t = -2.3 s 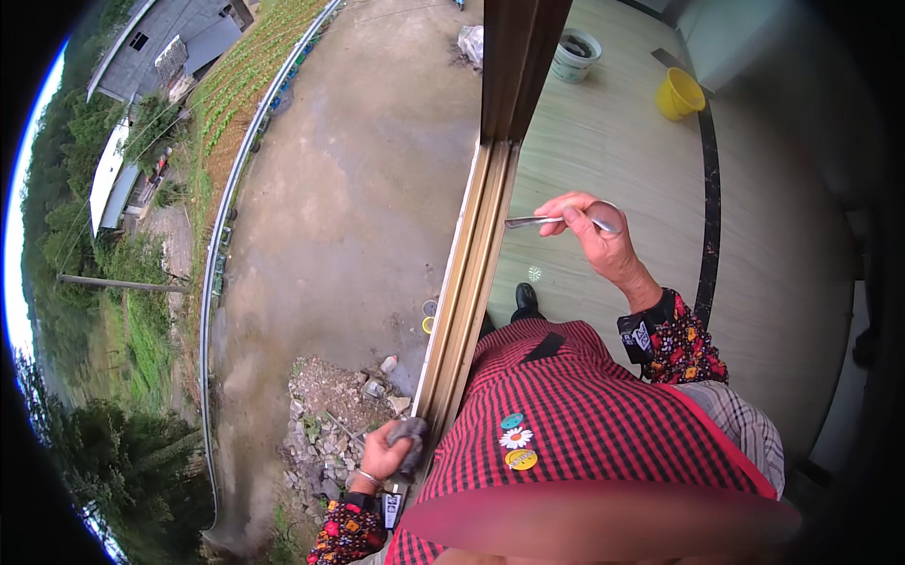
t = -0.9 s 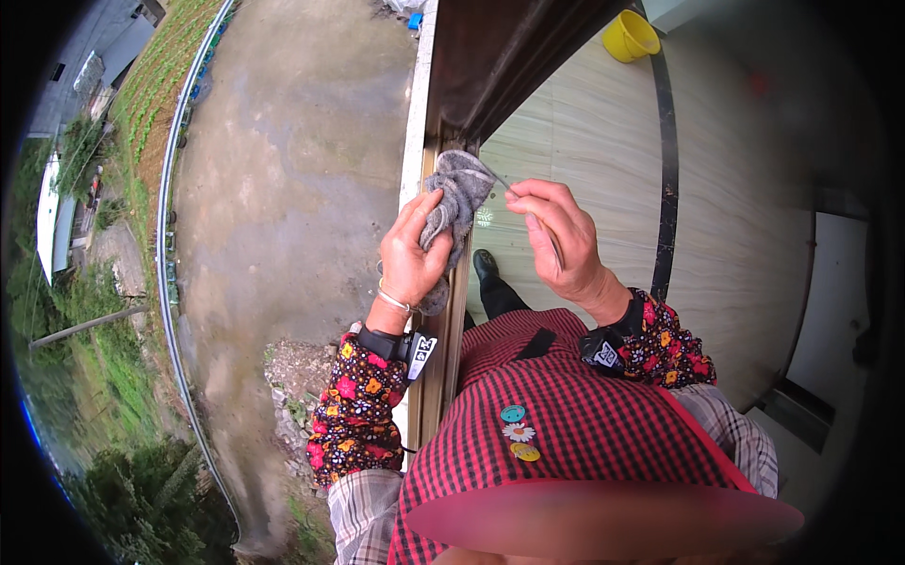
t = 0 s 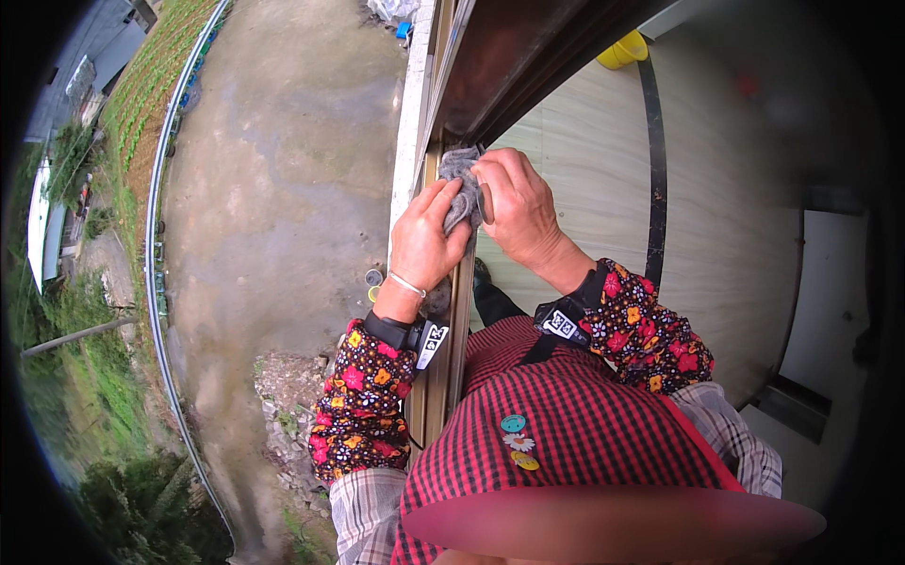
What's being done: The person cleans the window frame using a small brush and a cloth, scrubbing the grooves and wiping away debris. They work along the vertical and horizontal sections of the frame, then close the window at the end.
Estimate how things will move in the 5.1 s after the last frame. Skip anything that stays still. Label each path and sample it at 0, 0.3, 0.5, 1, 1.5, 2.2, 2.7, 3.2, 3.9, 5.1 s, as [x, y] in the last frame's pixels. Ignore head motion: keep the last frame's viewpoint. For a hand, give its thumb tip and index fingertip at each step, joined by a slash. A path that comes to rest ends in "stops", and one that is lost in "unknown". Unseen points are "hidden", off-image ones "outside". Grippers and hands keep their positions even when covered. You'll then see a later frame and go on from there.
gray cleaning cloth: [461, 191] [462, 185] [463, 180] [452, 249] [446, 225] [454, 239] [459, 230] [469, 219] [472, 216] [444, 196]
metal spoon: [485, 195] [500, 196] [493, 185] [502, 180] [485, 194] [496, 169] [507, 149] [509, 140] [512, 155] [511, 200]
left hand: [460, 222]/[456, 183] [460, 219]/[456, 179] [465, 216]/[459, 176] [443, 281]/[445, 269] [439, 239]/[442, 216] [448, 258]/[450, 236] [457, 250]/[456, 228] [465, 236]/[462, 212] [467, 237]/[461, 214] [428, 215]/[426, 193]
right hand: [480, 184]/[481, 172] [490, 188]/[490, 174] [482, 177]/[482, 163] [486, 187]/[485, 183] [485, 186]/[474, 174] [495, 163]/[492, 162] [505, 143]/[502, 145] [501, 127]/[500, 128] [506, 150]/[500, 144] [516, 204]/[508, 202]

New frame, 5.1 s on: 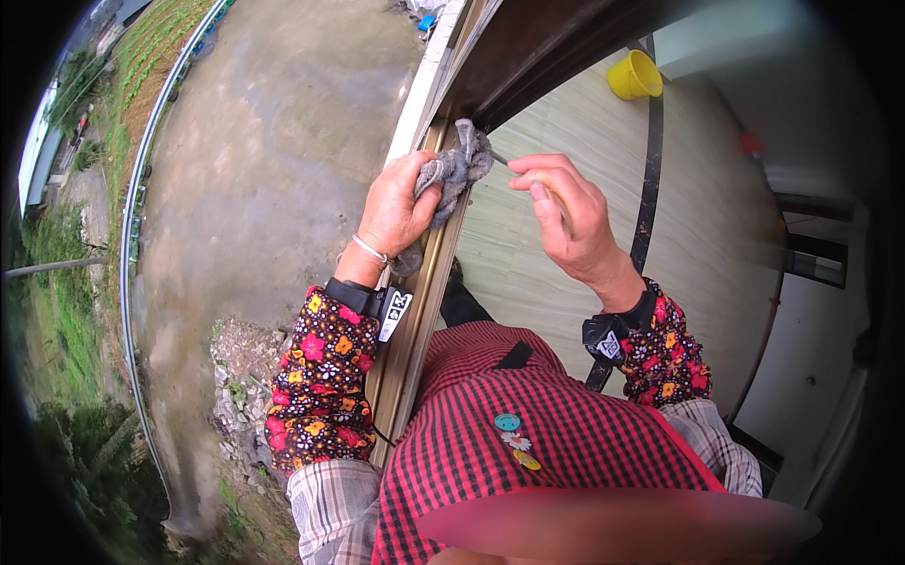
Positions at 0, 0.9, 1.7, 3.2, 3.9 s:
gray cleaning cloth: [454, 169] [462, 220] [454, 140] [446, 153] [425, 288]
metal spoon: [532, 181] [482, 168] [602, 212] [492, 166] [463, 249]
left hand: [433, 186]/[436, 162] [445, 253]/[443, 237] [453, 150]/[461, 120] [446, 195]/[458, 161] [422, 327]/[426, 309]
right hand: [536, 186]/[528, 182] [470, 172]/[480, 177] [623, 204]/[598, 205] [482, 156]/[475, 147] [454, 243]/[445, 258]

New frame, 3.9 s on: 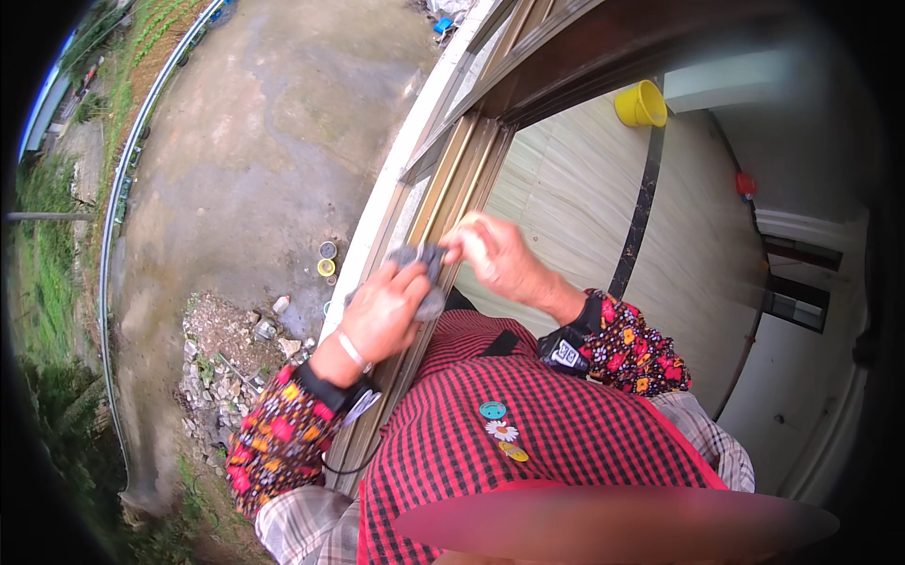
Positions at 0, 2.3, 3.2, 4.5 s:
gray cleaning cloth: [421, 274] [483, 167] [499, 180] [381, 269]
metal spoon: [464, 240] [562, 201] [513, 165] [562, 265]
left hand: [414, 311]/[420, 294] [467, 187]/[473, 159] [483, 205]/[487, 195] [374, 334]/[376, 299]
right hand: [457, 233]/[445, 246] [568, 207]/[552, 192] [511, 173]/[511, 165] [570, 268]/[558, 259]

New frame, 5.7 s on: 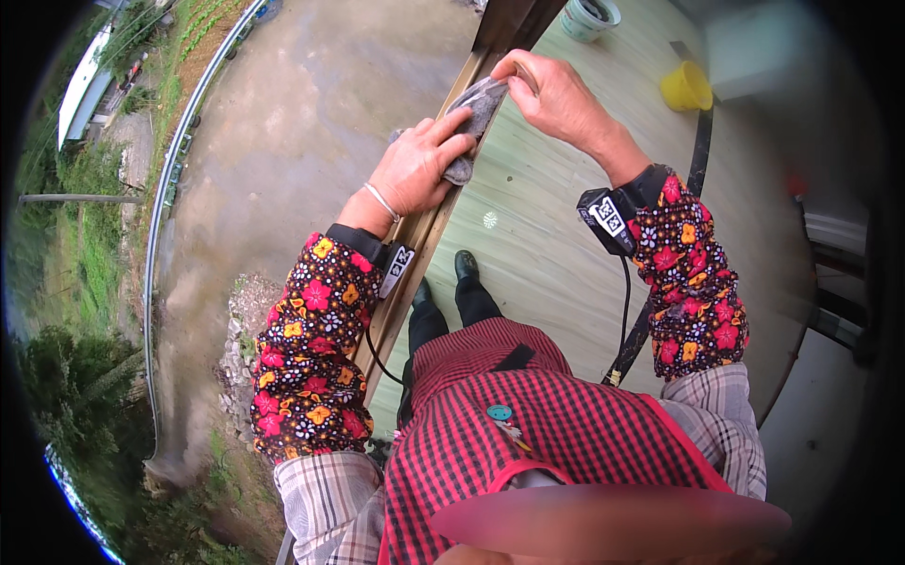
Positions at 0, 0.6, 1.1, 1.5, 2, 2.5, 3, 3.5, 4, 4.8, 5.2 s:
gray cleaning cloth: [471, 120] [460, 158] [350, 399] [323, 437] [278, 394] [366, 237] [261, 462] [379, 205] [404, 244] [416, 267] [417, 264]
metal spoon: [518, 75] [509, 95] [358, 387] [303, 420] [400, 277] [467, 253] [491, 213] [531, 206] [480, 268] [444, 197] [414, 229]
left hand: [448, 172]/[472, 138] [440, 203]/[465, 174] [341, 427]/[354, 405] [324, 444]/[334, 423] [276, 413]/[278, 385] [364, 297]/[379, 251] [254, 467]/[257, 454] [350, 247]/[362, 220] [387, 285]/[394, 261] [409, 295]/[423, 275] [404, 293]/[421, 274]
right hand: [512, 78]/[503, 73] [497, 110]/[490, 111] [370, 390]/[366, 383] [333, 420]/[327, 407] [395, 274]/[380, 274] [492, 246]/[466, 241] [536, 213]/[496, 209] [573, 205]/[529, 197] [490, 253]/[474, 258] [437, 189]/[449, 199] [407, 224]/[423, 219]

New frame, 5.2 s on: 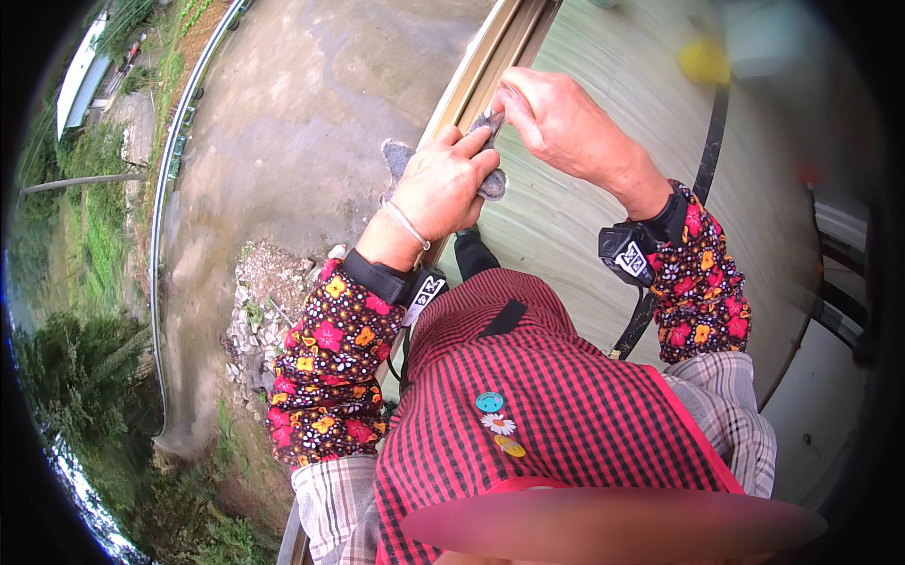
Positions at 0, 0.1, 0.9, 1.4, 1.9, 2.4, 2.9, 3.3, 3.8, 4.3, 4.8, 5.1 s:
gray cleaning cloth: [485, 155] [483, 150] [466, 178] [370, 353] [355, 338] [418, 292] [418, 305] [245, 389] [454, 150] [439, 171] [443, 203] [379, 369]
metal spoon: [502, 99] [504, 88] [489, 141] [361, 326] [384, 304] [463, 221] [450, 262] [363, 349] [557, 121] [477, 154] [477, 169] [398, 355]
left hand: [469, 186]/[488, 166] [470, 177]/[486, 155] [444, 201]/[459, 182] [359, 356]/[376, 336] [345, 353]/[354, 336] [397, 323]/[406, 308] [394, 329]/[400, 320] [236, 401]/[253, 376] [413, 187]/[431, 165] [417, 211]/[426, 190] [418, 238]/[427, 224] [362, 391]/[370, 379]
right hand: [499, 90]/[508, 94] [493, 89]/[505, 91] [480, 152]/[487, 140] [386, 323]/[384, 310] [392, 323]/[393, 312] [460, 231]/[422, 175] [478, 255]/[478, 244] [405, 328]/[410, 314] [576, 138]/[570, 138] [519, 161]/[520, 156] [495, 163]/[496, 165] [423, 353]/[423, 346]

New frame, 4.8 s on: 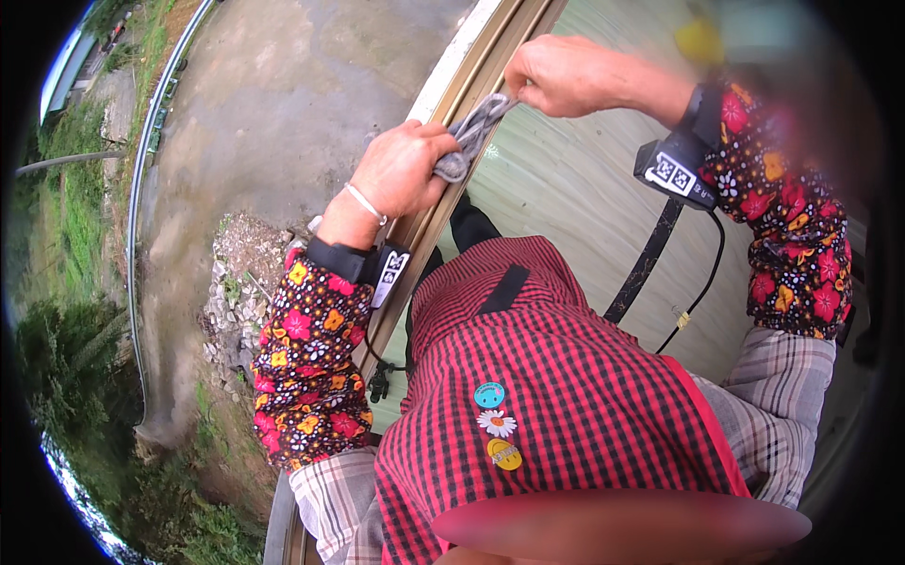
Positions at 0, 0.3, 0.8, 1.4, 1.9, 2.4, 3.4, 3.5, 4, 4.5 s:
gray cleaning cloth: [471, 136] [388, 323] [458, 95] [452, 105] [461, 131] [363, 340] [456, 125] [460, 121] [472, 121] [364, 328]
metal spoon: [513, 100] [413, 304] [524, 66] [500, 91] [501, 102] [377, 318] [489, 91] [502, 101] [497, 94] [378, 292]
left hand: [441, 172]/[452, 158] [369, 349]/[378, 336] [422, 148]/[447, 113] [446, 164]/[453, 135] [435, 171]/[448, 131] [348, 354]/[361, 337] [439, 166]/[461, 126] [443, 165]/[461, 124] [455, 164]/[460, 145] [346, 348]/[360, 330]
right hand: [533, 95]/[532, 99] [442, 301]/[441, 294] [539, 81]/[530, 66] [535, 102]/[527, 99] [531, 111]/[515, 102] [391, 305]/[384, 304] [518, 107]/[515, 103] [529, 112]/[528, 109] [522, 107]/[519, 100] [415, 270]/[410, 265]

